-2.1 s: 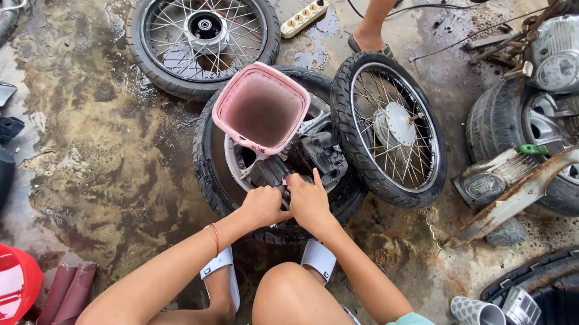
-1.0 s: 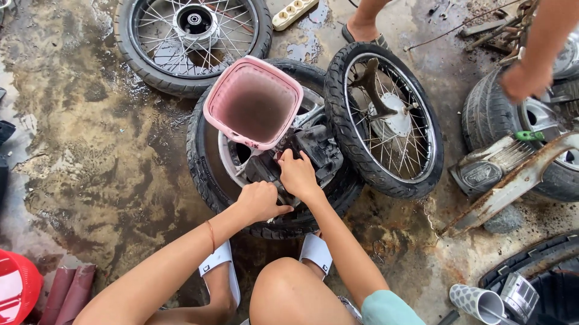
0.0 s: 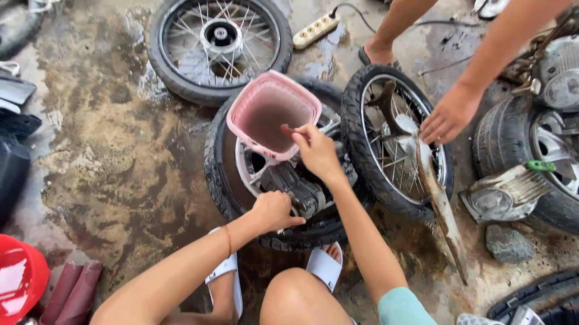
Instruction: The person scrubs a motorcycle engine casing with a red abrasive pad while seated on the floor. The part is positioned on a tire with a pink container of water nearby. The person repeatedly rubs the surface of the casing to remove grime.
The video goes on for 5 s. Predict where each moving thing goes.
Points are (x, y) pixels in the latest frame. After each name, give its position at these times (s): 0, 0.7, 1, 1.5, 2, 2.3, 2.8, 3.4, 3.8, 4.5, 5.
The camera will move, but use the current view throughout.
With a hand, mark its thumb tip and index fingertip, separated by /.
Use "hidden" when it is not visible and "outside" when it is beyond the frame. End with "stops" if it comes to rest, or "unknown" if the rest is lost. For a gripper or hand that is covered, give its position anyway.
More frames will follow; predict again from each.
red abrasive pad: (288, 130) (313, 185) (289, 166) (300, 183) (293, 170) (304, 183) (298, 176) (296, 170) (298, 168) (307, 183) (304, 180)
dark grimy engine casing: (293, 188) (291, 185) (280, 183) (283, 182) (281, 181) (288, 181) (283, 181) (282, 184) (284, 186) (289, 186) (287, 183)
right hand: (294, 135)/(295, 135) (314, 190)/(319, 190) (293, 180)/(297, 183) (296, 190)/(303, 185) (290, 178)/(296, 168) (300, 192)/(301, 189) (300, 185)/(303, 186) (297, 179)/(299, 179) (296, 177)/(301, 177) (308, 187)/(314, 189) (304, 185)/(310, 187)

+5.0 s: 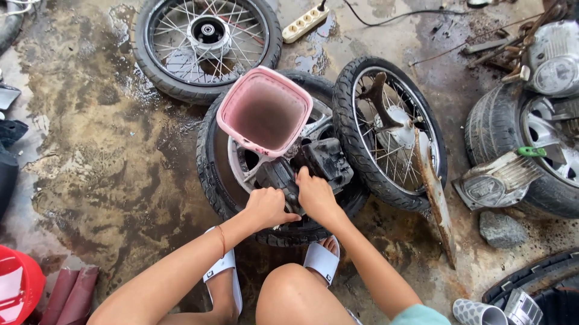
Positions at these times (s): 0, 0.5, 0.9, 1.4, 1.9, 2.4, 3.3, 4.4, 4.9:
red abrasive pad: (297, 176) (296, 175) (295, 176) (289, 162) (289, 160) (287, 159) (289, 176) (315, 171) (296, 138)
left hand: (299, 216)/(273, 204) (299, 217)/(273, 205) (299, 216)/(273, 205) (299, 216)/(273, 206) (299, 216)/(273, 207) (299, 216)/(273, 207) (301, 217)/(274, 206) (297, 213)/(272, 201) (285, 218)/(266, 198)
right hand: (296, 181)/(302, 182) (296, 181)/(300, 183) (295, 181)/(300, 184) (289, 168)/(293, 169) (288, 167)/(292, 168) (287, 167)/(291, 168) (290, 182)/(295, 184) (311, 179)/(309, 169) (299, 147)/(297, 138)

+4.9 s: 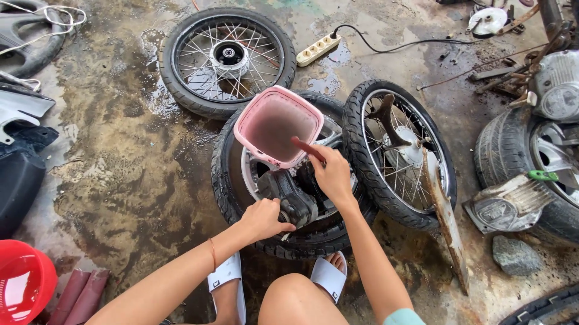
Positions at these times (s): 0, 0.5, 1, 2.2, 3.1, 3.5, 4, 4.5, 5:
red abrasive pad: (307, 148) (304, 148) (291, 186) (296, 196) stops
left hand: (293, 225)/(275, 206) (277, 231)/(268, 207) (271, 229)/(268, 214) (272, 228)/(269, 213) (273, 230)/(270, 217) (274, 231)/(270, 218) (276, 230)/(271, 220) (268, 226)/(268, 210) (269, 224)/(269, 212)
right hand: (309, 156)/(307, 148) (302, 159)/(309, 156) (292, 200)/(298, 197) (298, 207)/(301, 203) (300, 207)/(300, 204) (299, 203)/(298, 194) (301, 205)/(298, 195) (299, 208)/(296, 197) (298, 209)/(296, 198)

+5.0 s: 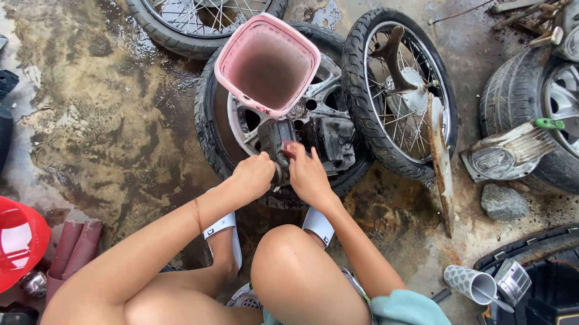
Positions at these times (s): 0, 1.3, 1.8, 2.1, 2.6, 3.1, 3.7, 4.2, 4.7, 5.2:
red abrasive pad: (289, 148) (272, 80) (292, 116) (294, 156) (285, 128) (289, 140) (290, 146) (285, 144) (288, 142) (293, 135)
dark grimy engine casing: (277, 144) (288, 152) (284, 150) (280, 145) stops
right hand: (293, 163)/(291, 151) (279, 92)/(275, 67) (302, 127)/(304, 102) (300, 168)/(302, 141) (290, 139)/(286, 127) (284, 152)/(288, 132) (293, 162)/(292, 149) (284, 154)/(287, 147) (279, 152)/(287, 142) (284, 139)/(291, 130)

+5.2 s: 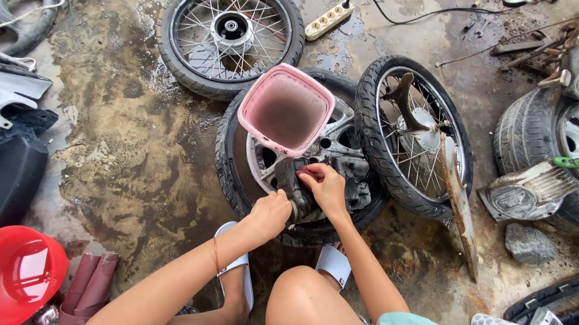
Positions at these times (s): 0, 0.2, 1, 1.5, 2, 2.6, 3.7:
red abrasive pad: (308, 174) (306, 179) (303, 169) (303, 169) (300, 161) (303, 174) (305, 187)
right hand: (299, 177)/(306, 169) (308, 184)/(310, 174) (305, 186)/(303, 169) (313, 186)/(302, 171) (309, 182)/(297, 164) (312, 192)/(299, 174) (325, 206)/(304, 192)

